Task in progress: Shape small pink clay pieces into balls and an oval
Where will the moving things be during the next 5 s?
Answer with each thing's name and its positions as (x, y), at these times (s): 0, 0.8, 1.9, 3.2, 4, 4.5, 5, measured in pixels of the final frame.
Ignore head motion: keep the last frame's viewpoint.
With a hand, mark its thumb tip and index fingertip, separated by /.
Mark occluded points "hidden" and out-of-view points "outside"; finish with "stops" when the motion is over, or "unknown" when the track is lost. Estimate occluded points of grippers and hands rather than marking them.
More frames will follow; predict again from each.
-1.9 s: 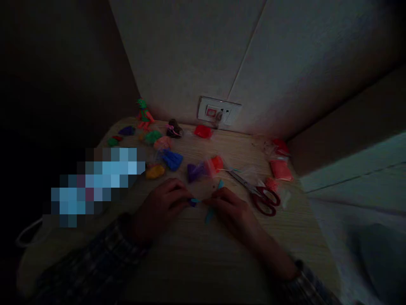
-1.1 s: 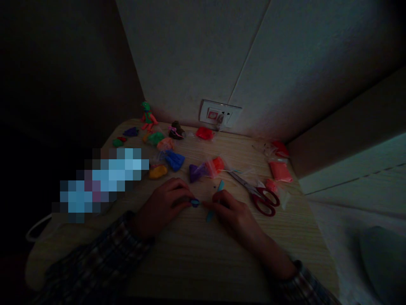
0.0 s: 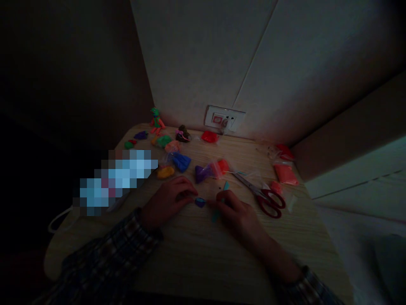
thin sculpting tool with teal tip: (209, 202) (210, 203) (211, 208) (219, 201) (216, 201) (214, 200) (213, 201)
left hand: (200, 198)/(197, 195) (200, 198)/(198, 193) (200, 197)/(198, 196) (205, 210)/(201, 205) (204, 203)/(202, 195) (204, 204)/(203, 196) (202, 201)/(200, 193)
right hand: (209, 216)/(206, 205) (208, 216)/(206, 205) (212, 216)/(209, 209) (233, 208)/(215, 203) (229, 208)/(214, 204) (224, 207)/(212, 202) (216, 209)/(211, 203)

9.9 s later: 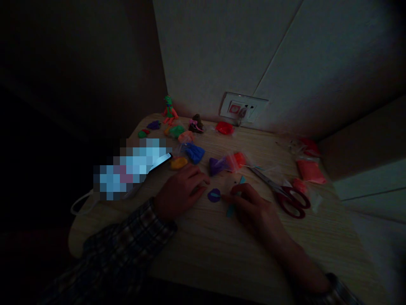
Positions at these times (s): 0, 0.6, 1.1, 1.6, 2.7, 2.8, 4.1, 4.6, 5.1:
thin sculpting tool with teal tip: (224, 197) (222, 198) (223, 202) (222, 202) (224, 199) (225, 196) (235, 187) stops
left hand: (209, 188)/(207, 183) (210, 192)/(209, 188) (211, 192)/(209, 188) (212, 193)/(210, 187) (212, 193)/(209, 188) (214, 196)/(211, 190) (213, 197)/(212, 194) (215, 188)/(211, 185) (216, 193)/(214, 188)
right hand: (227, 203)/(222, 199) (226, 205)/(220, 199) (225, 210)/(221, 205) (228, 208)/(223, 206) (226, 206)/(223, 201) (228, 204)/(223, 199) (245, 194)/(232, 189) (243, 192)/(234, 188) (238, 194)/(232, 189)

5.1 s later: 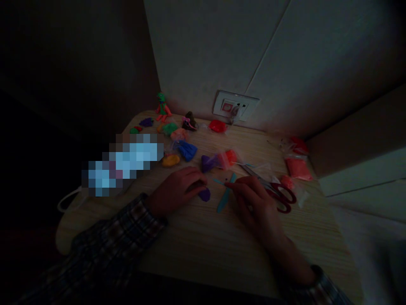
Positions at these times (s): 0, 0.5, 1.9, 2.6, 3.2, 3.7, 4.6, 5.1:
small purple clay piece: (204, 194) (204, 194) (207, 190) (204, 187) (203, 187) (201, 186) (204, 193) (206, 194)
thin sculpting tool with teal tip: (226, 184) (216, 196) (217, 191) (224, 188) (224, 185) (223, 186) (219, 189) (218, 191)
left hand: (209, 191)/(207, 185) (202, 184)/(200, 180) (210, 190)/(208, 186) (211, 188)/(208, 186) (207, 192)/(207, 188) (206, 191)/(205, 187) (205, 197)/(206, 195) (204, 196)/(203, 198)
right hand: (230, 191)/(224, 186) (216, 204)/(213, 198) (221, 201)/(216, 193) (227, 198)/(222, 190) (223, 197)/(222, 187) (220, 196)/(219, 188) (216, 201)/(216, 190) (218, 199)/(217, 193)

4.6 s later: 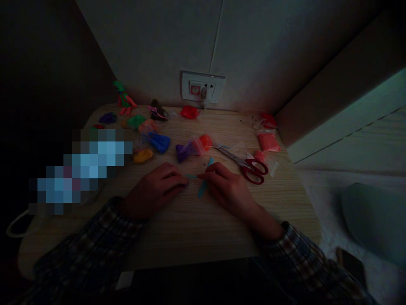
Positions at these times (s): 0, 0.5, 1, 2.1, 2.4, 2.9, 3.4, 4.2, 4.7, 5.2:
thin sculpting tool with teal tip: (199, 176) (198, 179) (199, 184) (201, 183) (200, 184) (198, 183) (199, 186) (198, 184) (197, 187) (194, 185)
left hand: (186, 187)/(187, 184) (185, 186)/(185, 189) (186, 185)/(184, 185) (187, 184)/(184, 181) (186, 183)/(183, 181) (185, 182)/(181, 183) (186, 185)/(183, 181) (187, 184)/(183, 184) (189, 182)/(185, 182) (189, 179)/(185, 179)
right hand: (197, 188)/(196, 178) (199, 186)/(198, 181) (199, 191)/(197, 185) (202, 189)/(199, 183) (202, 190)/(200, 185) (202, 190)/(198, 183) (203, 194)/(200, 187) (200, 193)/(198, 185) (201, 193)/(197, 189) (197, 194)/(193, 187)

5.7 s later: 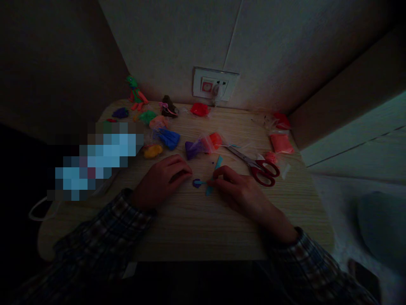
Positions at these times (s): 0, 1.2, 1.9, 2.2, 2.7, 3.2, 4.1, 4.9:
left hand: (193, 174)/(190, 175) (191, 175)/(191, 176) (198, 189)/(199, 180) (198, 188)/(199, 178) (197, 186)/(198, 178) (196, 184)/(199, 176) (194, 179)/(193, 174) (192, 178)/(193, 176)

